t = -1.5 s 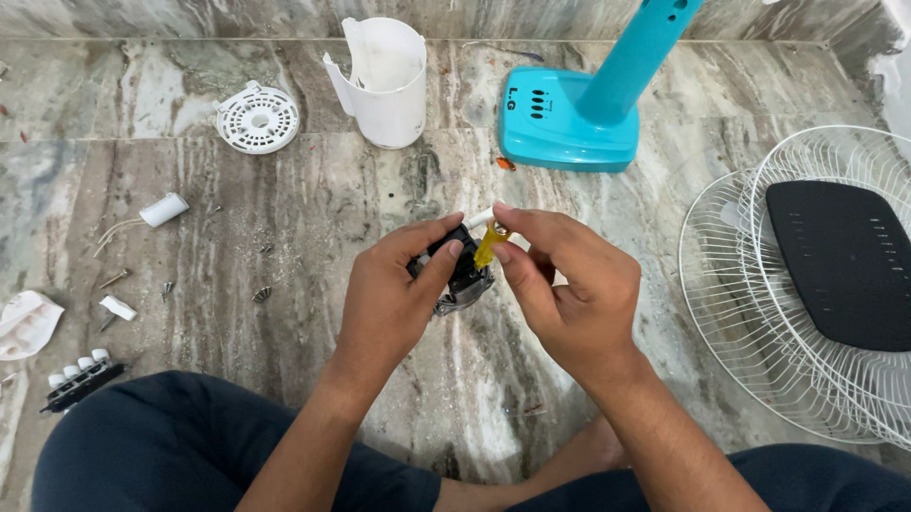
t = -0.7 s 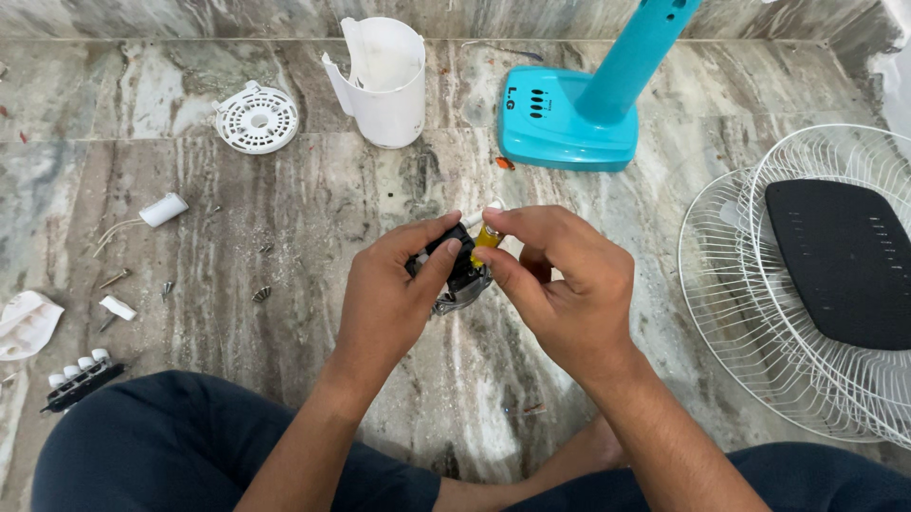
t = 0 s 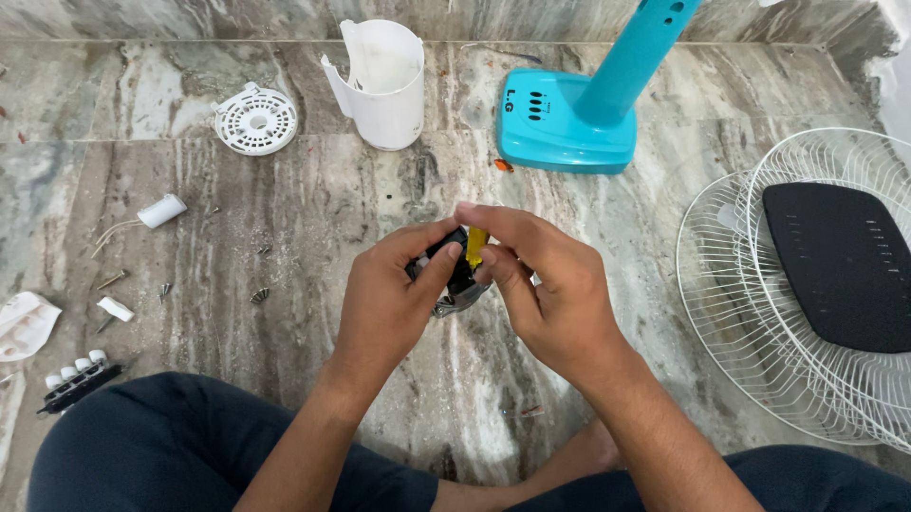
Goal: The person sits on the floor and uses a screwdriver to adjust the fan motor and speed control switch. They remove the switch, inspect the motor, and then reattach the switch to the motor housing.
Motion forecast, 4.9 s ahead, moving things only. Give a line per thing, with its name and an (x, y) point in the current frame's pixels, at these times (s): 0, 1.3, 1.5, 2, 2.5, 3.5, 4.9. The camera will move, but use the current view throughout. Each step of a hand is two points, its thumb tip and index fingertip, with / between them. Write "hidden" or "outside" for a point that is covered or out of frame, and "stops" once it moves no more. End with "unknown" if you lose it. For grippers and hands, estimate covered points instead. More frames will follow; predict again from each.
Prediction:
right hand: (490, 252)/(469, 211) (476, 244)/(483, 200) (472, 248)/(479, 205) (487, 245)/(489, 204) (490, 239)/(491, 203) (484, 244)/(489, 205) (484, 237)/(490, 194)

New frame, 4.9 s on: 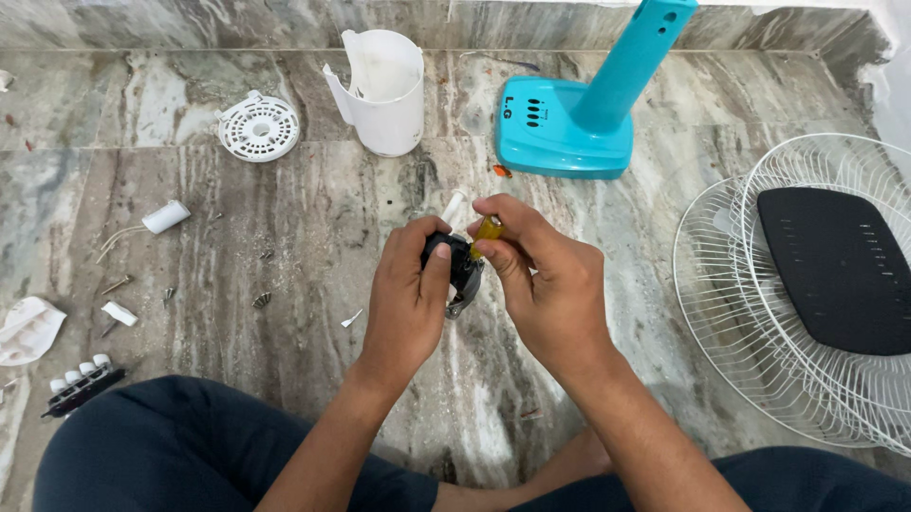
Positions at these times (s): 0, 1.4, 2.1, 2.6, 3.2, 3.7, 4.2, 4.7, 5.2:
yellow-handled screwdriver: (485, 238) (490, 236) (494, 236) (504, 229) (496, 236) (506, 234) (501, 235) (510, 224) (557, 258)
left hand: (441, 246)/(444, 227) (457, 255)/(457, 233) (450, 251)/(448, 231) (438, 243)/(439, 228) (455, 254)/(459, 237) (462, 257)/(462, 237) (456, 252)/(456, 235) (460, 251)/(457, 235) (446, 246)/(447, 231)
right hand: (480, 242)/(486, 199) (486, 248)/(480, 208) (487, 243)/(490, 203) (495, 237)/(506, 201) (493, 247)/(489, 208) (493, 244)/(506, 205) (484, 245)/(507, 208) (496, 228)/(522, 201) (535, 274)/(533, 264)

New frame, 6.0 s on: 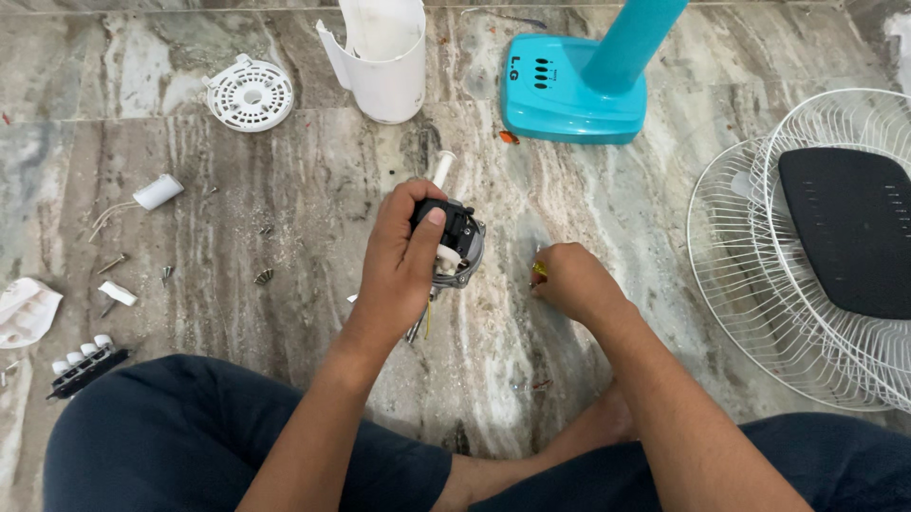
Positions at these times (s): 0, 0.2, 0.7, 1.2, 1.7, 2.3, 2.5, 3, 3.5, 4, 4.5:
yellow-handled screwdriver: (539, 267) (542, 265) (555, 252) (542, 230) (507, 254) (496, 272) (499, 272) (527, 221) (531, 216) (519, 213) (513, 207)
small metal screw: (532, 287) (534, 287) (542, 277) (474, 233) (451, 249) hidden hidden hidden hidden hidden hidden
left hand: (435, 213)/(441, 200) (436, 214)/(443, 199) (443, 219)/(446, 205) (449, 220)/(449, 206) (441, 217)/(443, 203) (440, 215)/(440, 203) (441, 215)/(441, 202) (425, 208)/(427, 196) (437, 215)/(438, 204) (449, 217)/(447, 206) (453, 220)/(454, 207)
right hand: (539, 295)/(541, 284) (544, 289)/(543, 281) (550, 276)/(551, 267) (496, 241)/(493, 233) (476, 258)/(470, 244) (470, 268)/(458, 251) (474, 267)/(462, 247) (507, 238)/(489, 208) (523, 207)/(535, 191) (492, 220)/(509, 195) (482, 226)/(503, 186)

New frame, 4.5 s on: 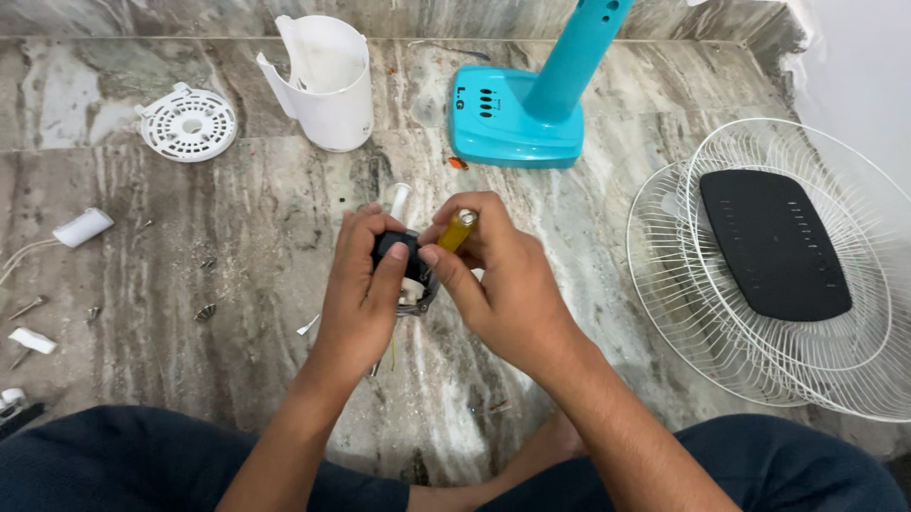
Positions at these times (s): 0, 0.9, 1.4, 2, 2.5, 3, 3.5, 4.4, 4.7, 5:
yellow-handled screwdriver: (454, 235) (444, 246) (432, 247) (428, 250) (433, 250) (434, 249) (428, 251) (438, 247) stops
right hand: (425, 254)/(443, 215) (426, 259)/(423, 202) (448, 249)/(440, 217) (437, 248)/(449, 226) (440, 247)/(453, 230) (449, 249)/(452, 226) (443, 251)/(451, 238) (439, 247)/(448, 223) (443, 247)/(455, 227) (450, 246)/(465, 231)

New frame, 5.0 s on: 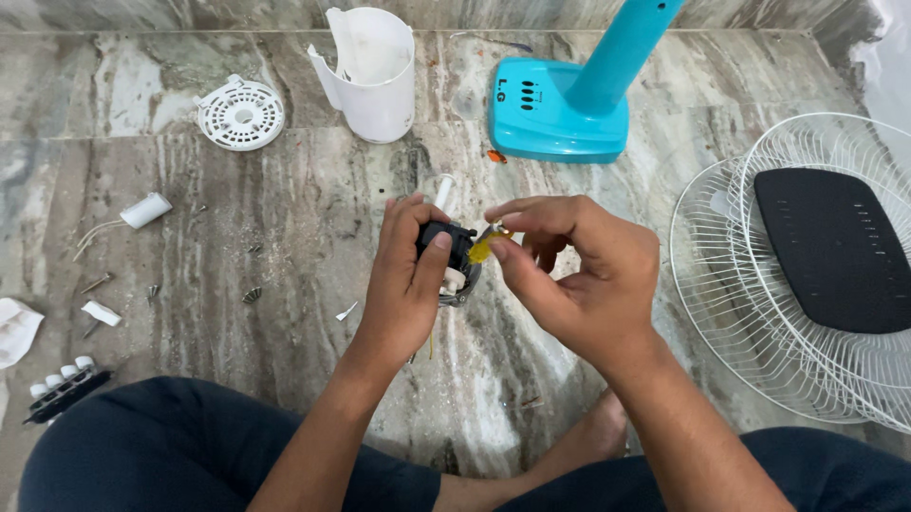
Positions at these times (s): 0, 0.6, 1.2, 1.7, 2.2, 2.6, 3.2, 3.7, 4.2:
right hand: (498, 238)/(513, 223) (497, 237)/(506, 216) (491, 239)/(492, 210) (502, 238)/(495, 209) (501, 238)/(495, 208) (496, 242)/(492, 213) (495, 237)/(492, 203) (493, 235)/(486, 207) (491, 231)/(511, 204)

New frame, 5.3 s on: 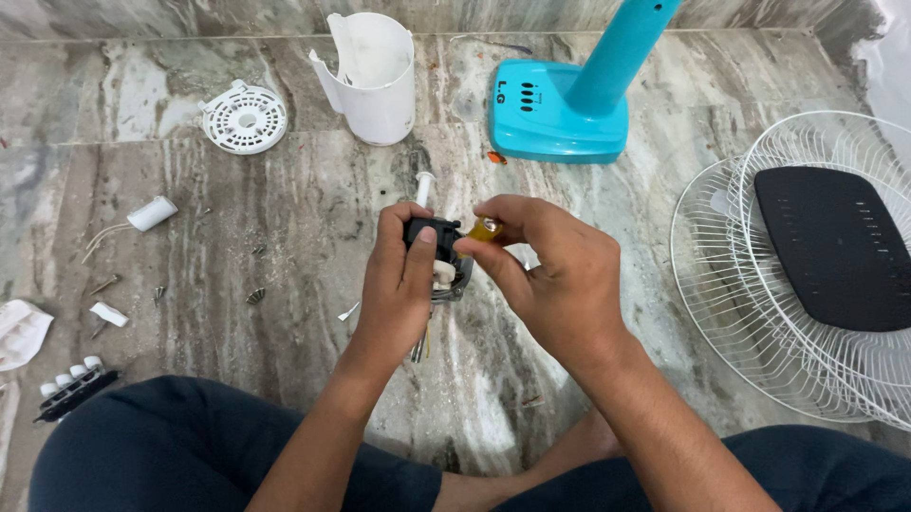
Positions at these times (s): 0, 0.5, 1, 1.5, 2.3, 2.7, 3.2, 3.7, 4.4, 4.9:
yellow-handled screwdriver: (481, 232) (473, 246) (475, 241) (465, 235) (470, 224) (469, 241) (455, 237) (456, 234) (564, 214) (515, 258)
left hand: (425, 229)/(431, 219) (438, 236)/(441, 223) (441, 237)/(445, 226) (429, 230)/(432, 221) (430, 230)/(426, 216) (422, 232)/(428, 218) (419, 231)/(424, 216) (420, 228)/(424, 217) (441, 232)/(433, 224) (450, 242)/(433, 226)
right hand: (462, 248)/(488, 209) (476, 256)/(460, 218) (477, 249)/(466, 212) (472, 239)/(460, 203) (469, 237)/(470, 198) (475, 249)/(466, 218) (457, 246)/(447, 209) (460, 236)/(449, 201) (531, 218)/(534, 196) (467, 281)/(472, 243)

